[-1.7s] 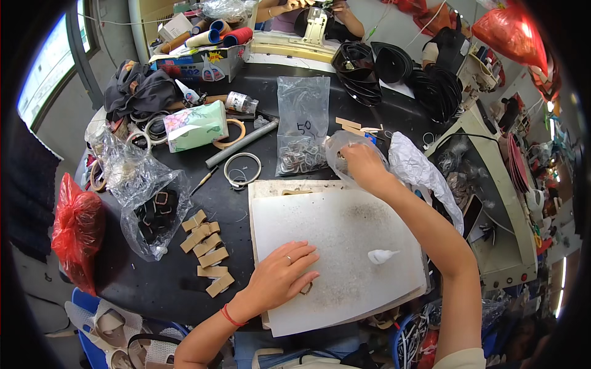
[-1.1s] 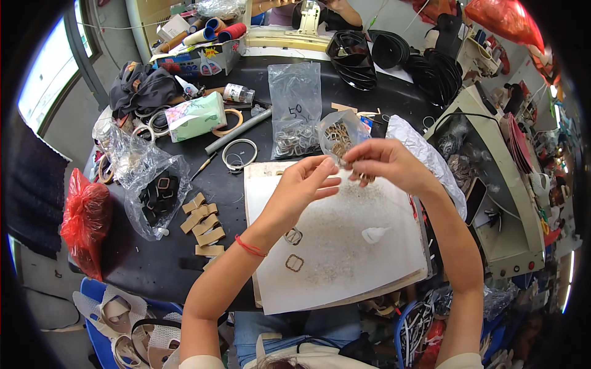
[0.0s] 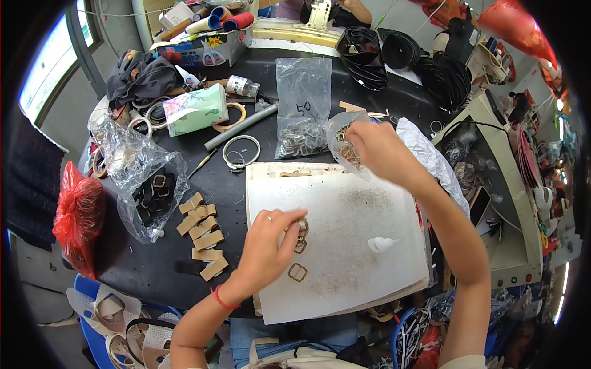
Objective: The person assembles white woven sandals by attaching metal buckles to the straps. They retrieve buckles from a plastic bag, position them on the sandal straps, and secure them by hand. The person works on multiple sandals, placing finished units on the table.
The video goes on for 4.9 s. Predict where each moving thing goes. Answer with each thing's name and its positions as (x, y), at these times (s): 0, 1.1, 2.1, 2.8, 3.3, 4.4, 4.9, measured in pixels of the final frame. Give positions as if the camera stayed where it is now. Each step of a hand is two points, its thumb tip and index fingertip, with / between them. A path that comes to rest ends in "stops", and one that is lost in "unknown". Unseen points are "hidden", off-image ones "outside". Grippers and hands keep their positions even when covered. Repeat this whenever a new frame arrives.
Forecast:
bunch of square metal buckles: (300, 242) (297, 255) (304, 248) (301, 251) (309, 236) (316, 242) (316, 242)
left hand: (292, 230)/(300, 207) (305, 200)/(308, 187) (306, 250)/(306, 231) (328, 187)/(329, 177) (313, 249)/(313, 225) (328, 267)/(327, 236) (325, 264)/(327, 243)
right hand: (354, 143)/(354, 144) (335, 166)/(332, 173) (349, 164)/(350, 161) (345, 175)/(337, 175) (355, 164)/(355, 160) (355, 144)/(358, 142) (359, 142)/(352, 138)

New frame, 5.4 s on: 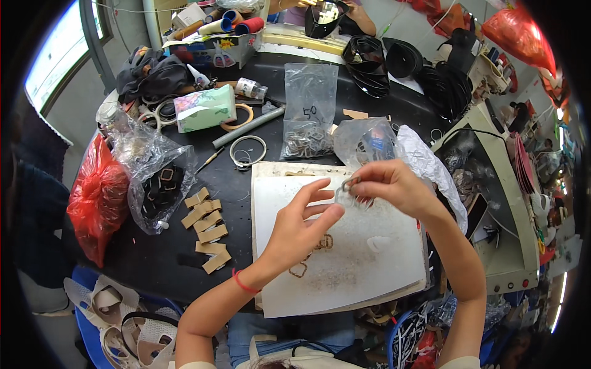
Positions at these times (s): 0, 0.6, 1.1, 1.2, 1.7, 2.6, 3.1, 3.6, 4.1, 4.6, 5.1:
clear bag of gold buckles: (364, 144) (364, 144) (364, 144) (364, 144) (364, 144) (364, 144) (364, 144) (364, 144) (364, 144) (377, 125) (452, 159)
clear buckle bag marked 50: (309, 112) (309, 112) (309, 112) (309, 112) (309, 112) (309, 112) (309, 112) (309, 112) (309, 112) (306, 116) (412, 113)
left hand: (337, 209)/(334, 193) (305, 238)/(307, 220) (311, 235)/(311, 218) (308, 221)/(315, 211) (303, 224)/(304, 214) (320, 247)/(313, 223) (320, 248)/(313, 223) (296, 224)/(294, 203) (289, 196)/(288, 178) (307, 98)/(297, 93) (426, 81)/(427, 74)
right hand: (356, 189)/(350, 186) (347, 149)/(348, 147) (368, 150)/(369, 148) (363, 171)/(364, 165) (359, 147)/(365, 147) (352, 154)/(351, 149) (360, 149)/(355, 144) (344, 210)/(337, 204) (375, 175)/(390, 129) (397, 105)/(392, 103) (473, 129)/(468, 122)

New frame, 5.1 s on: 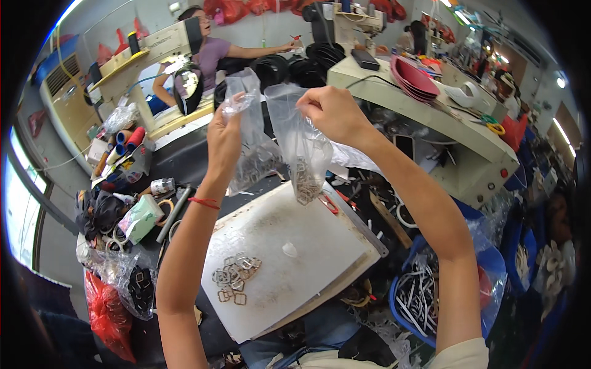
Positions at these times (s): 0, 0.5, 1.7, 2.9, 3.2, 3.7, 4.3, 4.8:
clear bag of gold buckles: (301, 148) (427, 195) (507, 129) (478, 90) (470, 82) stops
clear buckle bag marked 50: (249, 138) (410, 190) (492, 136) (466, 94) (459, 86) stops
medium clear plastic bag: hidden hidden (480, 229) (480, 229) (487, 244) (543, 240) (505, 274) (461, 232)
left hand: (241, 107)/(244, 97) (432, 146)/(431, 134) (276, 247)/(283, 216) (219, 272)/(207, 256) (235, 286)/(225, 266) (364, 301)/(380, 278) (410, 274)/(437, 258) (395, 275)/(416, 262)
right hand: (305, 107)/(301, 104) (434, 137)/(433, 110) (494, 116)/(495, 116) (472, 252)/(481, 257) (462, 258)/(461, 258) (490, 251)/(490, 245) (537, 212)/(529, 210) (516, 201)/(511, 199)

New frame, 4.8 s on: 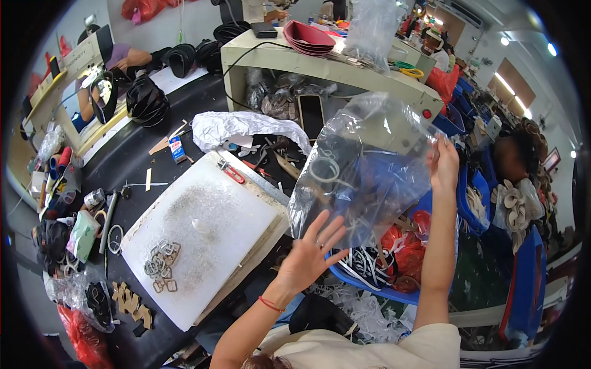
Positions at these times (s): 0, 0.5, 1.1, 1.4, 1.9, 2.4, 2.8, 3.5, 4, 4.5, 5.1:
bunch of square metal buckles: (163, 265) (163, 265) (163, 265) (163, 265) (169, 262) (158, 255) (154, 223) (116, 219) (116, 219) (116, 219) (77, 254)
medium clear plastic bag: (362, 171) (343, 197) (117, 368) (96, 359) (94, 243) (105, 177) (119, 207) (124, 215) (124, 215) (130, 204) (77, 179)
left hand: (296, 230)/(329, 214) (327, 227)/(324, 236) (95, 341)/(88, 330) unknown
right hand: (441, 136)/(435, 135) (381, 212)/(391, 198) (241, 309)/(258, 302) (158, 288)/(146, 249) (162, 278)/(159, 269) (151, 254)/(157, 250) (144, 204)/(144, 211) (165, 247)/(165, 238) (174, 282)/(172, 278) (136, 240)/(134, 226) (66, 211)/(67, 183)

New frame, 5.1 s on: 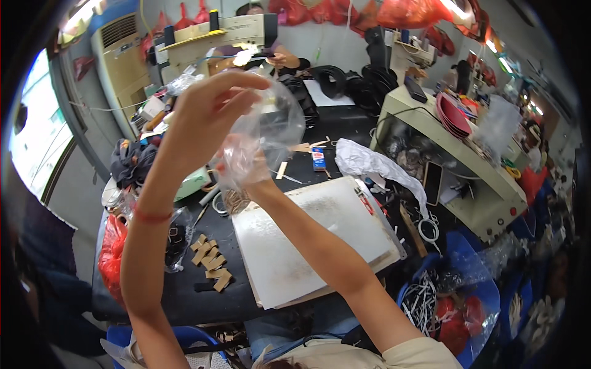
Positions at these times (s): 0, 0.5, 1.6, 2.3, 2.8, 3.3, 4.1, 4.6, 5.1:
bunch of square metal buckles: (235, 198) (413, 166) hidden hidden hidden hidden hidden hidden hidden
medium clear plastic bag: (259, 138) (425, 126) (394, 140) stops
clear bag of black buckles: (175, 240) (175, 240) (180, 160) (235, 186) (235, 191) stops
large clear plastic bag: hidden hidden hidden hidden (481, 321) (482, 319) (352, 233) (347, 211) (233, 265)
left hand: (254, 95)/(262, 84) (164, 262)/(159, 252) (145, 88)/(146, 89) (212, 190)/(214, 183) (202, 197)/(196, 189) unknown
right hand: (221, 154)/(230, 132) (420, 118)/(413, 117) (256, 265)/(251, 249) (312, 299)/(312, 285) (444, 306)/(445, 308) (480, 320)/(481, 318) (447, 196)/(436, 205) (324, 158)/(319, 156) (269, 205)/(276, 208)

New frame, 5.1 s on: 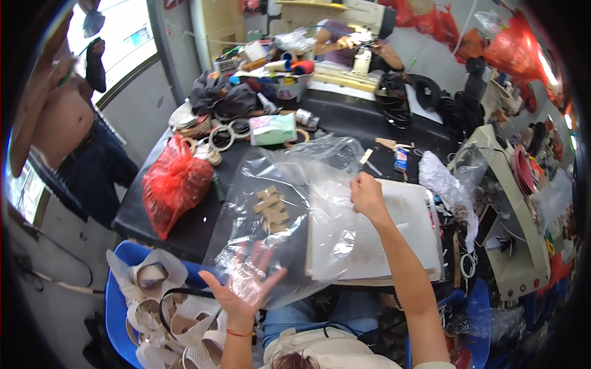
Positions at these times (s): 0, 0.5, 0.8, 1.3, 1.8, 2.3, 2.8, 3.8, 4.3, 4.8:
large clear plastic bag: (286, 226) (319, 218) (319, 221) (312, 226) (312, 226) (312, 226) (312, 226) (312, 226) (342, 209) (317, 207)
small white glue bottle: (399, 228) (399, 228) (399, 228) (399, 228) (408, 242) (406, 274) (193, 253) hidden hidden hidden
small white bottle cap: (234, 210) (234, 210) (245, 217) (338, 228) (423, 233) hidden hidden hidden hidden hidden
left hand: (205, 272)/(245, 249) (230, 214)/(225, 208) (250, 222)/(247, 215) (400, 241)/(394, 214) (405, 254)/(397, 246) (405, 283)/(393, 276) (211, 264)/(211, 258) (146, 246)/(137, 242) (265, 218)/(261, 188) (284, 230)/(281, 200)
right hand: (350, 180)/(354, 186) (360, 194)/(368, 187) (343, 237)/(350, 218) (418, 222)/(422, 216) (420, 235)/(417, 234) (415, 269)/(418, 275) (381, 247)/(371, 246) (329, 285)/(327, 267) (343, 221)/(344, 213) (315, 246)/(320, 232)

